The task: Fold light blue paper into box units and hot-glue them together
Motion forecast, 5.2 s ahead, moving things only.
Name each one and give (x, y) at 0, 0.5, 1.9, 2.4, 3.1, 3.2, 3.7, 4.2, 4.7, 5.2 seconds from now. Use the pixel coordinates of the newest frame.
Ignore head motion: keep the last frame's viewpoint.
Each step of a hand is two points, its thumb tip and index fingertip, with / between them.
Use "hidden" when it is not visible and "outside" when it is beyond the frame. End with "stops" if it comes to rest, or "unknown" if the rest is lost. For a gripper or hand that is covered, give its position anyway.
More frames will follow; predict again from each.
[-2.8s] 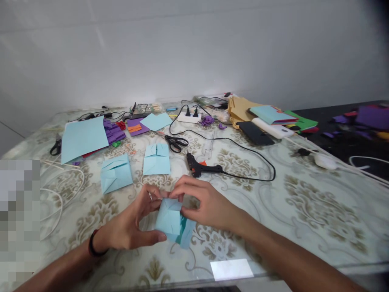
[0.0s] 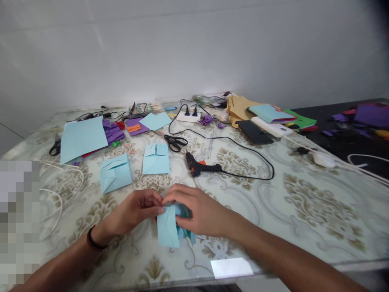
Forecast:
light blue folded paper unit: (173, 225) (169, 207) (170, 219) (170, 219) (169, 223) (169, 222) (170, 222) (170, 227) stops
left hand: (166, 209)/(163, 209) (160, 194)/(159, 194) (163, 205)/(150, 219) (163, 204)/(150, 218) (164, 206)/(147, 215) (164, 207)/(147, 215) (164, 208)/(154, 220) (167, 213)/(158, 225) (165, 213)/(155, 224) (166, 211)/(155, 223)
right hand: (178, 215)/(162, 208) (175, 207)/(167, 193) (166, 214)/(175, 214) (169, 201)/(176, 212) (169, 200)/(177, 208) (169, 201)/(175, 208) (166, 215)/(176, 216) (162, 216)/(177, 220) (166, 214)/(174, 218) (164, 215)/(178, 217)

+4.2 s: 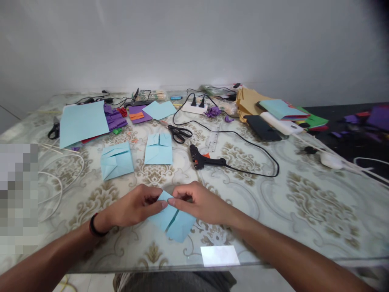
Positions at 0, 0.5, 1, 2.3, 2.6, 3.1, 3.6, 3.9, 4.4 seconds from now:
right hand: (165, 206)/(178, 210) (168, 204)/(175, 208) (166, 205)/(179, 207) (166, 210)/(172, 210) (166, 209)/(170, 209) (169, 209)/(176, 209) (168, 211)/(173, 209) stops

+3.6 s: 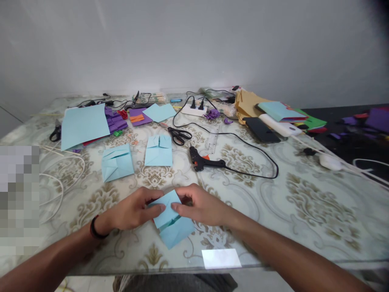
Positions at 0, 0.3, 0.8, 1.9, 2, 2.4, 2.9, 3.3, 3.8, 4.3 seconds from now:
light blue folded paper unit: (172, 219) (172, 219) (172, 217) (171, 218) (170, 215) (165, 209) (166, 210) (168, 209) (167, 202) (157, 201)
left hand: (166, 207)/(157, 216) (167, 208)/(156, 216) (166, 204)/(158, 213) (165, 206)/(155, 214) (164, 204)/(157, 212) (161, 197)/(159, 205) (165, 199)/(159, 207) (167, 201)/(164, 207) (165, 196)/(161, 203) (161, 191)/(161, 197)
right hand: (168, 212)/(173, 211) (166, 211)/(171, 212) (169, 211)/(172, 211) (166, 210)/(176, 210) (167, 208)/(181, 209) (174, 197)/(180, 205) (167, 202)/(178, 204) (168, 195)/(178, 202) (168, 201)/(176, 198) (167, 199)/(163, 194)

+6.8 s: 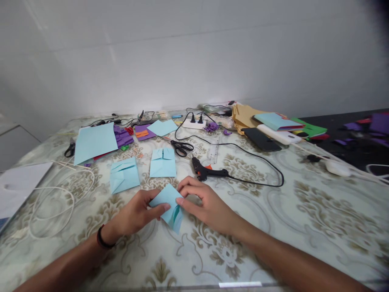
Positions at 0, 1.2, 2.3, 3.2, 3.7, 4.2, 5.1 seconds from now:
light blue folded paper unit: (169, 206) (175, 217) (174, 226) (170, 217) (170, 209) stops
left hand: (170, 205)/(165, 213) (172, 212)/(167, 222) (172, 211)/(157, 223) (158, 182)/(158, 200) (170, 204)/(165, 211) (173, 218)/(176, 215) (172, 214)/(172, 216)

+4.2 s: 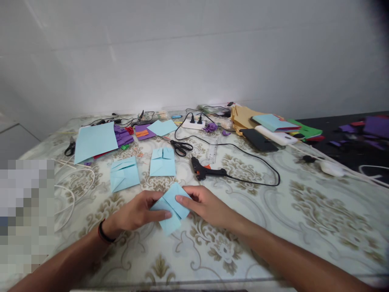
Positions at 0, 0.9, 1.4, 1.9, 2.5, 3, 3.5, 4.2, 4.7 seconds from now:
light blue folded paper unit: (171, 208) (171, 207) (170, 208) (169, 215) (169, 206) (170, 208) (136, 165) (149, 169) (162, 189)
light blue folded paper unit: (162, 162) (162, 162) (162, 162) (162, 162) (162, 162) (162, 162) (162, 162) (165, 197) (178, 199)
left hand: (173, 215)/(176, 213) (172, 211)/(172, 214) (173, 216)/(170, 220) (170, 208)/(158, 220) (168, 199)/(159, 212) (172, 207)/(170, 214) (137, 162)/(137, 165) (145, 170)/(143, 161) (174, 212)/(176, 192)
right hand: (174, 199)/(177, 203) (177, 201)/(175, 205) (178, 206)/(179, 213) (176, 209)/(177, 217) (192, 184)/(200, 196) (174, 204)/(181, 211) (170, 191)/(166, 182) (177, 214)/(165, 195) (208, 179)/(200, 167)

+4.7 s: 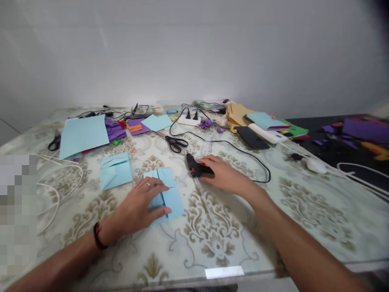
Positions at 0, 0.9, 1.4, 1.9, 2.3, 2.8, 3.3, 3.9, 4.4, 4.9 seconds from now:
light blue folded paper unit: (155, 187) (150, 180) (146, 177) (129, 174) (116, 171) stops
light blue folded paper unit: (171, 197) (161, 197) (161, 197) (161, 197) (161, 197) (158, 194) (158, 195) (158, 195) (160, 194) (163, 194)
black hot glue gun: (199, 168) (210, 158) (205, 171) (189, 190) (177, 200) (173, 200) (171, 199) (173, 198) (180, 194) (187, 189)
left hand: (168, 210)/(169, 190) (143, 169)/(149, 175) (135, 164)/(154, 167) unknown
right hand: (202, 176)/(195, 164) (202, 162)/(210, 164) (186, 178)/(197, 181) (180, 195)/(195, 198) (170, 204)/(182, 207) (167, 204)/(179, 208) (167, 203)/(175, 207) (168, 202)/(177, 207) (177, 200)/(184, 203) (182, 196)/(188, 199)

